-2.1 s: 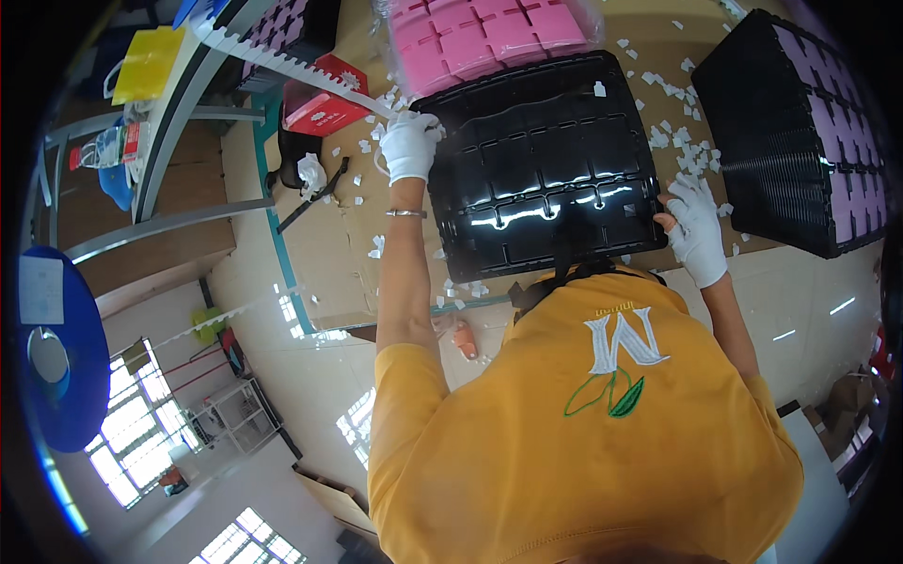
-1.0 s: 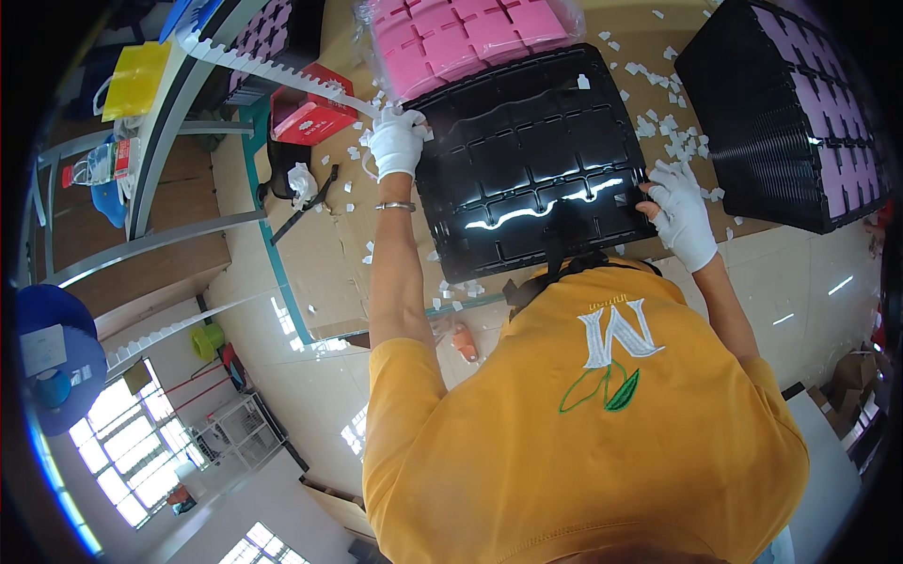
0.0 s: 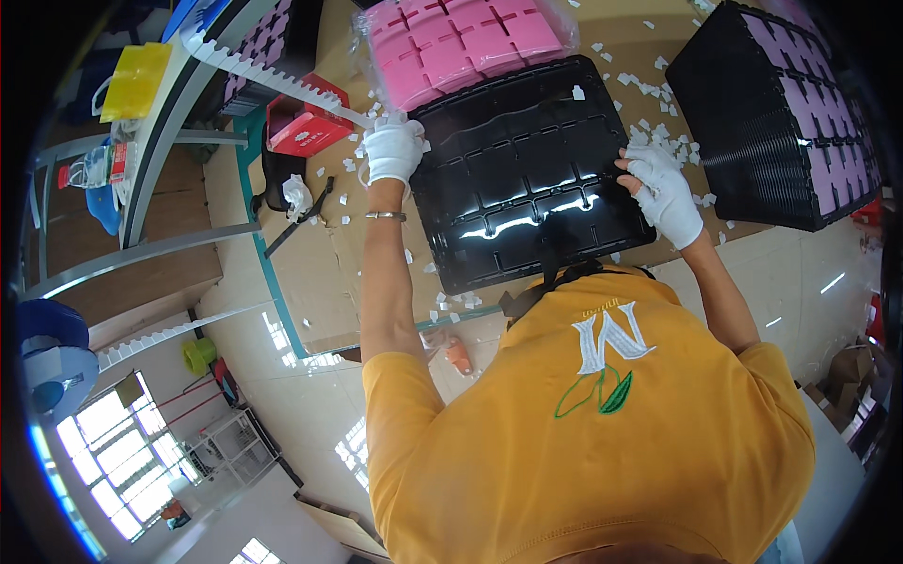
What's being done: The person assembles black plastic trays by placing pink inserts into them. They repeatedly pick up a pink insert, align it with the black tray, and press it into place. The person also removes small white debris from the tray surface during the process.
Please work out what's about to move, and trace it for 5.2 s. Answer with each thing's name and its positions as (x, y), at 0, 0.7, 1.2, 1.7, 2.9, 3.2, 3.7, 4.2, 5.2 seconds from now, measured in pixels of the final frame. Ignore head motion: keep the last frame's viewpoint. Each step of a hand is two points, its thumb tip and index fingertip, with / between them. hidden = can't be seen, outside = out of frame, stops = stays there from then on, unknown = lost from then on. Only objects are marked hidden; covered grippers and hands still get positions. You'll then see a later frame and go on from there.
small white backing paper: (578, 93) (578, 93) (578, 93) (578, 93) hidden hidden (581, 90) (639, 113) hidden
left hand: (416, 139)/(417, 132) (410, 155)/(406, 142) (419, 138)/(421, 135) (373, 198)/(371, 191) (410, 237)/(398, 217) (395, 268)/(382, 249) (405, 295)/(398, 285) (395, 281)/(387, 269) (413, 99)/(392, 79)
right hand: (624, 181)/(623, 166) (624, 150)/(621, 137) (625, 165)/(624, 149) (634, 158)/(633, 145) (575, 105)/(578, 103) (577, 100)/(578, 98) (589, 87)/(591, 90) (649, 113)/(648, 108) (547, 40)/(562, 24)

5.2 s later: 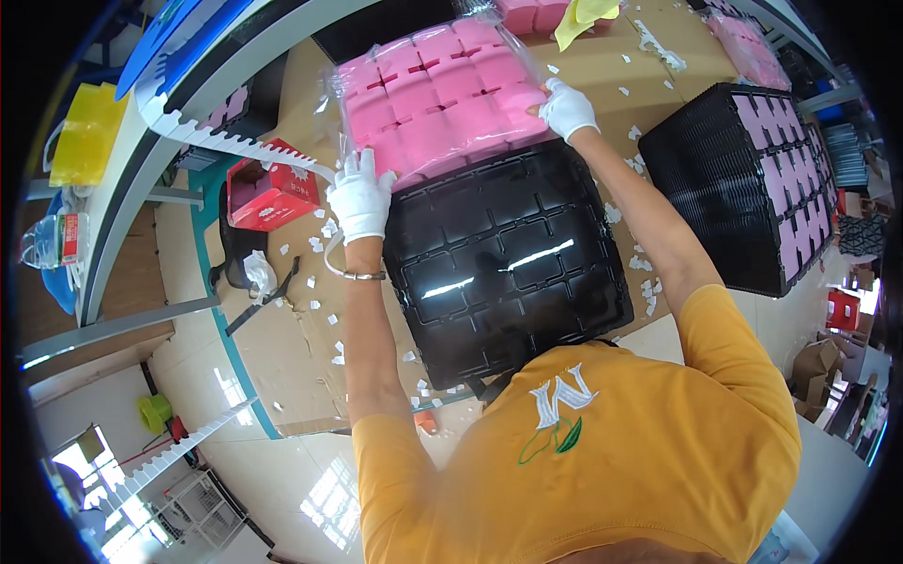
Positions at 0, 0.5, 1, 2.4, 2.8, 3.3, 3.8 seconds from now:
pink insert sheet with cross cutouts: (443, 102) (440, 99) (448, 91) (458, 80) (458, 88) (487, 214) (491, 246)
left hand: (387, 174)/(365, 150) (481, 168)/(492, 158) (363, 146)/(372, 140) (424, 117)/(419, 100) (407, 127)/(407, 112) (393, 273)/(381, 247) (427, 315)/(392, 296)
right hand: (527, 111)/(543, 93) (522, 56)/(524, 58) (562, 70)/(562, 65) (579, 89)/(569, 91) (583, 114)/(575, 111) (587, 212)/(591, 184) (599, 258)/(609, 221)

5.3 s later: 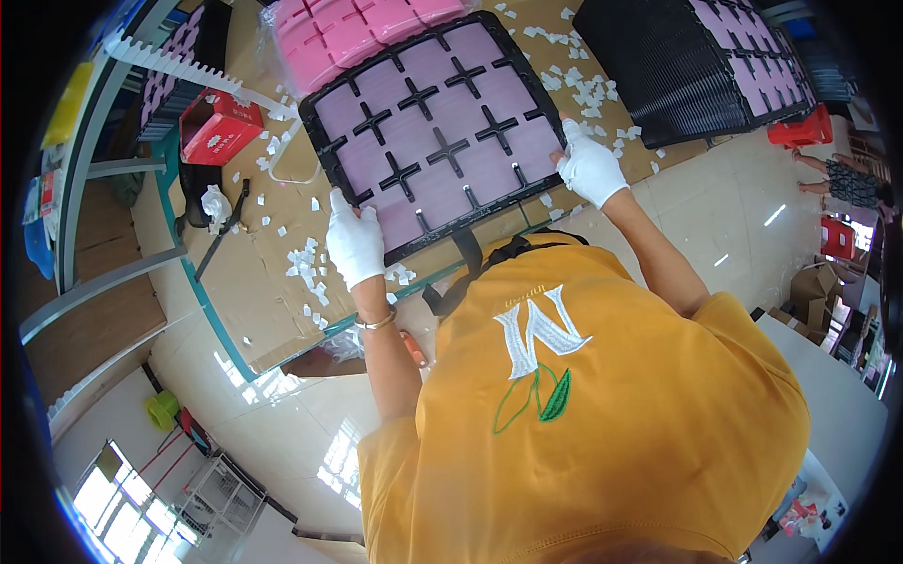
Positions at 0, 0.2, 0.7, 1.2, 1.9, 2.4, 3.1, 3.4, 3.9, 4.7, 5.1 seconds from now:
black plastic tray: (433, 137) (433, 137) (433, 137) (433, 137) (433, 137) (433, 137) (435, 136) (459, 114) (724, 47) (708, 38) (714, 36)
pink insert sheet with cross cutouts: (433, 134) (435, 131) (435, 131) (435, 131) (435, 131) (435, 131) (435, 132) (457, 113) (721, 45) (707, 38) (713, 35)
left hand: (367, 211)/(338, 193) (354, 225)/(325, 210) (422, 233)/(396, 203) (416, 245)/(387, 218) (374, 135)/(345, 109) (359, 130)/(330, 121) (337, 192)/(332, 187) (318, 200)/(318, 193) (654, 40)/(637, 35) (695, 50)/(678, 51) (676, 22)/(658, 15)
right hand: (557, 156)/(564, 115) (578, 163)/(583, 132) (529, 189)/(530, 150) (532, 186)/(534, 145) (465, 87)/(464, 52) (486, 67)/(497, 35) (542, 85)/(542, 84) (575, 66)/(574, 65) (786, 58)/(779, 55) (765, 35)/(764, 35) (769, 33)/(766, 29)

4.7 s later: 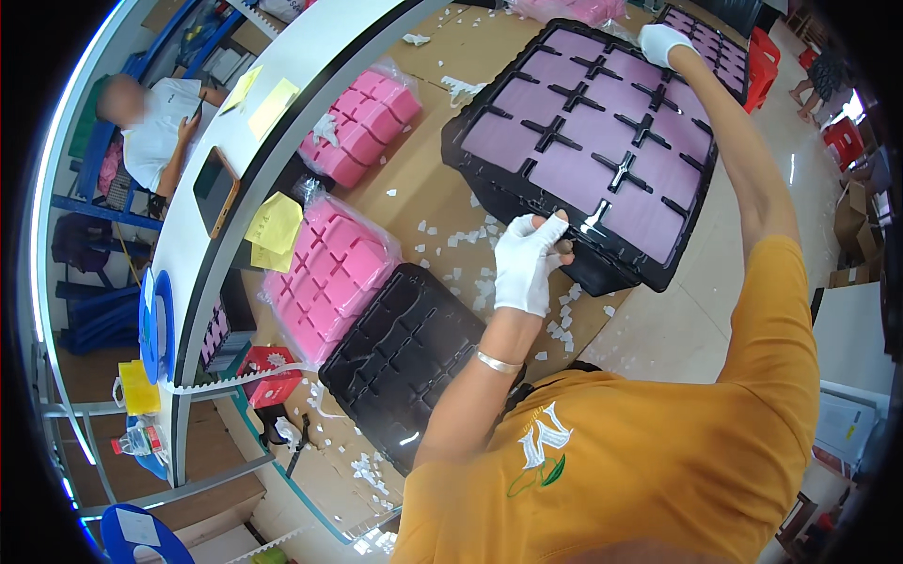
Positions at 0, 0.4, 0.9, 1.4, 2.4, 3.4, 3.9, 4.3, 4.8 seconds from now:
black plastic tray: (590, 144) (588, 143) (590, 136) (582, 123) stops
pink insert sheet with cross cutouts: (590, 141) (588, 140) (590, 133) (583, 121) stops
white strip of adhesive tabs: hidden hidden hidden hidden (230, 301) (270, 358) (274, 366) stops
small white adhesive tab: hidden hidden hidden hidden hidden (313, 400) (359, 363) (361, 356) hidden
left hand: (560, 208)/(547, 221) (527, 193)/(511, 194) (508, 150)/(483, 126) (637, 263)/(622, 213) (288, 355)/(265, 340) (317, 411)/(287, 408) (310, 413)/(300, 404) (301, 419)/(302, 409) (309, 416)/(306, 407)
right hand: (654, 45)/(654, 46) (652, 44)/(648, 39) (595, 48)/(581, 38) (694, 113)/(687, 100) (332, 351)/(321, 335) (314, 406)/(320, 396) (352, 362)/(355, 356) (355, 351)/(356, 350) (300, 408)/(303, 399)

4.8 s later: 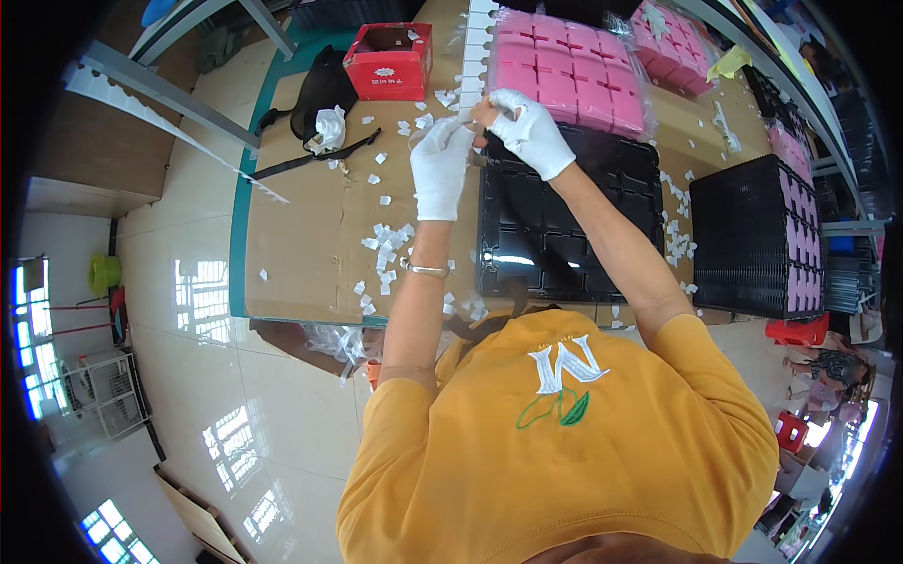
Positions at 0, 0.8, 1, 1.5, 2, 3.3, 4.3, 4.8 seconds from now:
white strip of adhesive tabs: (476, 56) (489, 48) (465, 65) (472, 62) (478, 59) (416, 7) (473, 41) (478, 34)
small white adhesive tab: hidden (476, 120) (494, 211) (510, 258) stops
left hand: (469, 130)/(475, 121) (474, 118)/(472, 109) (459, 120)/(462, 100) (457, 111)/(463, 100) (469, 117)/(474, 109) (441, 104)/(440, 107) (471, 133)/(466, 115) (477, 135)/(477, 115)
right hand: (479, 114)/(479, 112) (480, 112)/(488, 119) (505, 205)/(512, 197) (515, 247)/(525, 236) (481, 97)/(486, 94) (631, 163)/(633, 162) (551, 148)/(519, 123) (532, 130)/(506, 110)

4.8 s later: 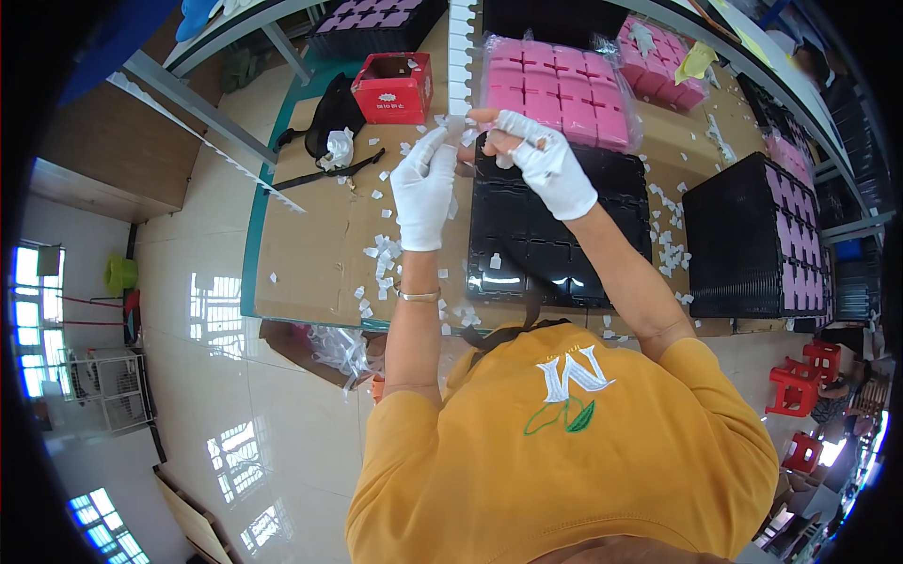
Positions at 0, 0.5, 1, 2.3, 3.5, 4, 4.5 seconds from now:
small white adhesive tab: hidden hidden hidden (487, 113) (622, 278) stops
left hand: (454, 146)/(455, 130) (464, 146)/(469, 129) (455, 138)/(454, 129) (471, 142)/(465, 133) (413, 224)/(397, 209) (426, 255)/(418, 241) (478, 261)/(476, 251)
right hand: (498, 137)/(475, 121) (493, 141)/(469, 123) (622, 185)/(615, 164) (501, 113)/(499, 111) (628, 275)/(630, 268) (632, 299)/(628, 290) (638, 295)/(624, 276)

